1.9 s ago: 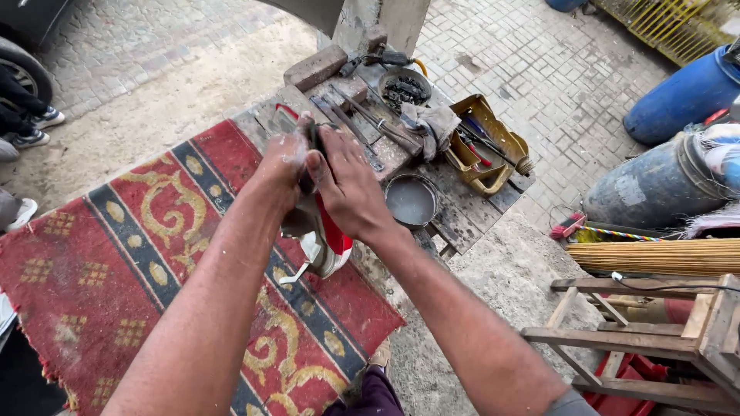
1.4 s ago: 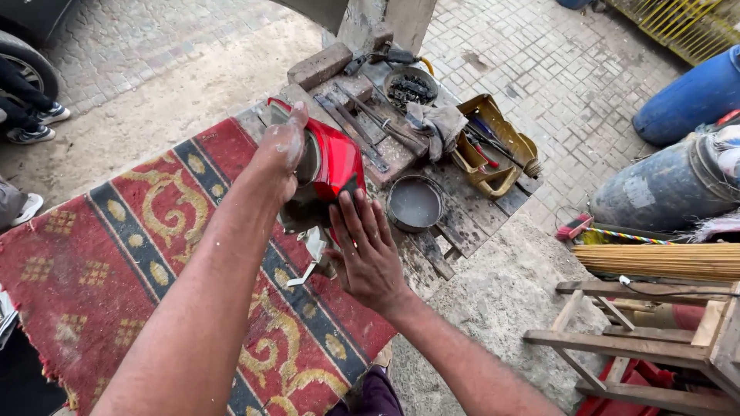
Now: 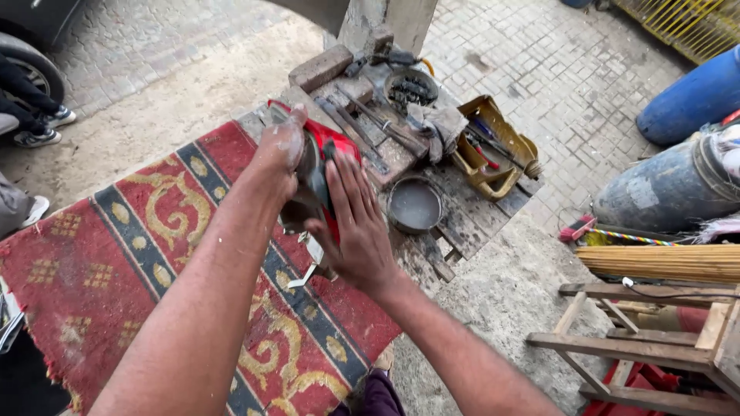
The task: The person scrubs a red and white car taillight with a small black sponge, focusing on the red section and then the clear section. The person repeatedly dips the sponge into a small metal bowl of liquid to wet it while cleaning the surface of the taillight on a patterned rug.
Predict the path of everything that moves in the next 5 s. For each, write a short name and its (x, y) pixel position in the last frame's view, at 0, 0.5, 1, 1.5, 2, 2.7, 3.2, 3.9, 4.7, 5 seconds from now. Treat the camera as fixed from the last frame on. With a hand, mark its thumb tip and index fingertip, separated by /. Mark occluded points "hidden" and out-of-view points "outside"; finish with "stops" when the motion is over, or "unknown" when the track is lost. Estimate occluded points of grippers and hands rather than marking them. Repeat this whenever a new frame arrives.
red and white car taillight: (323, 185) (330, 182) (333, 179) (323, 185) (308, 212) (307, 213) (311, 208) (320, 203) (320, 204) (315, 206)
small black sponge: (324, 168) (345, 218) (356, 218) (366, 206) (324, 153) (307, 165) (325, 177) (330, 207) (338, 188) (337, 173)
left hand: (315, 101)/(297, 128) (312, 98)/(293, 130) (300, 98)/(287, 126) (282, 110)/(275, 138) (302, 131)/(313, 163) (295, 126)/(294, 153) (299, 123)/(305, 157) (308, 125)/(296, 148) (304, 119)/(292, 140) (294, 133)/(283, 151)
right hand: (302, 224)/(328, 167) (322, 261)/(346, 217) (337, 249)/(362, 211) (368, 211)/(363, 209) (308, 184)/(313, 154) (315, 172)/(307, 150) (304, 227)/(297, 186) (326, 223)/(329, 212) (334, 217)/(328, 191) (319, 211)/(319, 168)

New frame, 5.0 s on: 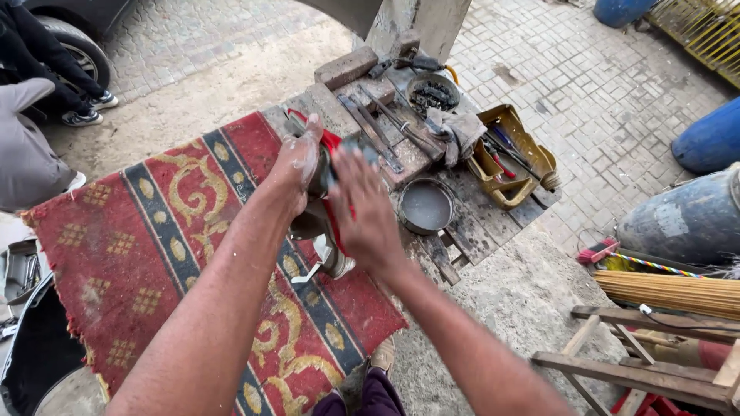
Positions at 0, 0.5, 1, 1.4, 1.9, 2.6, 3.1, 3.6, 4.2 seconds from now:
red and white car taillight: (326, 194) (327, 200) (307, 187) (297, 190) (305, 195) (309, 177) (313, 187) (302, 187) (304, 185)
small black sponge: (347, 159) (323, 149) (318, 193) (312, 180) (305, 162) (311, 188) (334, 213) (328, 166) (322, 199)
left hand: (312, 121)/(301, 139) (316, 117)/(321, 137) (287, 119)/(292, 144) (281, 123)/(288, 137) (276, 117)/(294, 141) (276, 113)/(277, 150) (277, 120)/(289, 156) (269, 119)/(292, 154) (270, 114)/(278, 157)
right hand: (327, 193)/(331, 153) (323, 165)/(318, 143) (295, 248)/(306, 191) (284, 236)/(297, 176) (292, 204)/(301, 150) (289, 250)/(299, 183) (313, 249)/(343, 198) (313, 186)/(338, 147) (275, 257)/(324, 193)

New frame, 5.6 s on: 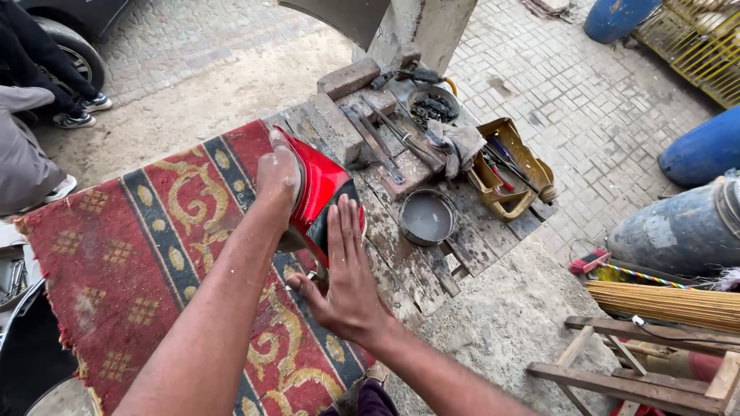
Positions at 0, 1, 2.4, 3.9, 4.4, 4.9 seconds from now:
red and white car taillight: (314, 194) (315, 196) (290, 230) (284, 216) (280, 213) (278, 209)
small black sponge: (332, 217) (336, 220) (310, 221) (302, 200) (317, 239) (325, 212)
left hand: (286, 121)/(284, 156) (281, 133)/(285, 168) (298, 145)/(302, 164) (261, 153)/(257, 185) (255, 142)/(252, 179) (238, 132)/(227, 177)
right hand: (286, 278)/(331, 207) (278, 286)/(333, 215) (307, 259)/(306, 210) (311, 215)/(310, 185) (291, 274)/(318, 222) (311, 240)/(321, 200)

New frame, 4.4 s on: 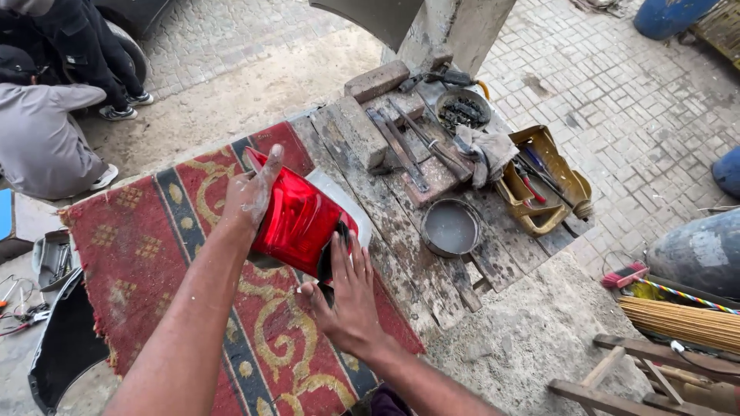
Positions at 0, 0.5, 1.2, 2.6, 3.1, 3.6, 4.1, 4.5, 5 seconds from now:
red and white car taillight: (301, 220) (299, 217) (322, 222) (317, 220) (317, 222) (330, 219) (333, 218) (329, 223) (316, 225)
small black sponge: (335, 251) (344, 224) (356, 214) (336, 236) (346, 208) (365, 242) (407, 220) (388, 206) (330, 211)
left hand: (279, 148)/(275, 185) (262, 141)/(250, 182) (288, 157)/(283, 193) (279, 165)/(284, 194) (277, 164)/(288, 194) (288, 158)/(293, 192) (277, 162)/(289, 192) (275, 169)/(288, 195) (280, 164)/(289, 195)
right hand: (307, 286)/(337, 232) (328, 255)/(341, 209) (385, 212)/(357, 185) (323, 279)/(333, 221) (345, 226)/(351, 191) (350, 265)/(365, 225) (409, 220)/(407, 210) (398, 183)/(399, 185) (347, 205)/(347, 187)

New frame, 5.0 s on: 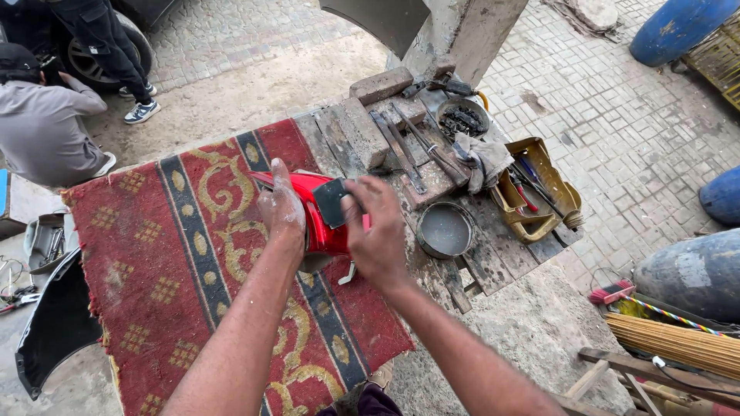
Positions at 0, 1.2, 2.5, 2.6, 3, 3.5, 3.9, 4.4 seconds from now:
red and white car taillight: (316, 217) (337, 205) (339, 203) (342, 202) (340, 202) (325, 192) (339, 203) (336, 204)
small black sponge: (332, 202) (369, 204) (378, 220) (379, 217) (370, 212) (345, 185) (377, 206) (375, 196)
left hand: (286, 156)/(291, 188) (301, 143)/(305, 179) (305, 145)/(292, 176) (308, 141)/(297, 175) (305, 141)/(289, 175) (305, 138)/(298, 172) (306, 153)/(293, 168) (319, 148)/(299, 181)
right hand: (348, 198)/(349, 181) (342, 240)/(368, 196) (368, 226)/(383, 199) (369, 226)/(386, 203) (352, 238)/(373, 202) (321, 225)/(337, 177) (374, 223)/(382, 194) (375, 205)/(380, 182)

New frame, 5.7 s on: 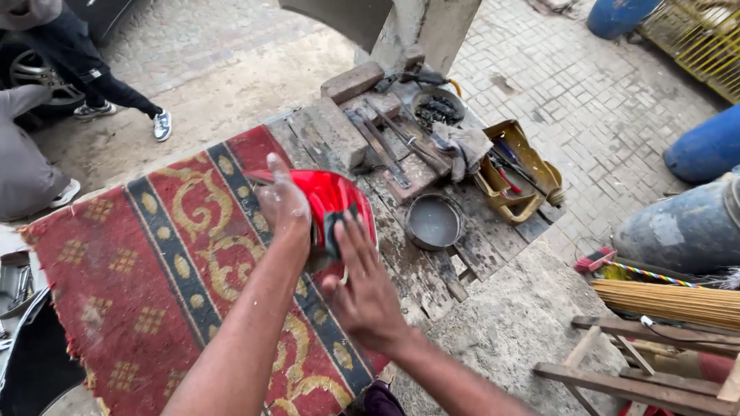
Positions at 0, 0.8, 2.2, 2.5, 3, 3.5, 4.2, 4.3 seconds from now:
red and white car taillight: (319, 213) (323, 207) (331, 208) (325, 212) (309, 235) (294, 226) (285, 236) (287, 238)
small black sponge: (335, 232) (368, 221) (375, 242) (369, 215) (339, 225) (315, 220) (318, 230) (307, 203)
left hand: (266, 149)/(259, 190) (277, 151)/(275, 186) (279, 151)/(269, 186) (280, 152)/(275, 184) (309, 151)/(305, 196) (280, 161)/(288, 195) (267, 180)/(263, 211) (281, 185)/(274, 214)
right hand: (329, 286)/(333, 224) (365, 235)/(367, 214) (363, 273)/(369, 240) (369, 230)/(364, 209) (349, 241)/(338, 207) (326, 250)/(313, 206) (324, 248)/(311, 226) (317, 213)/(299, 197)

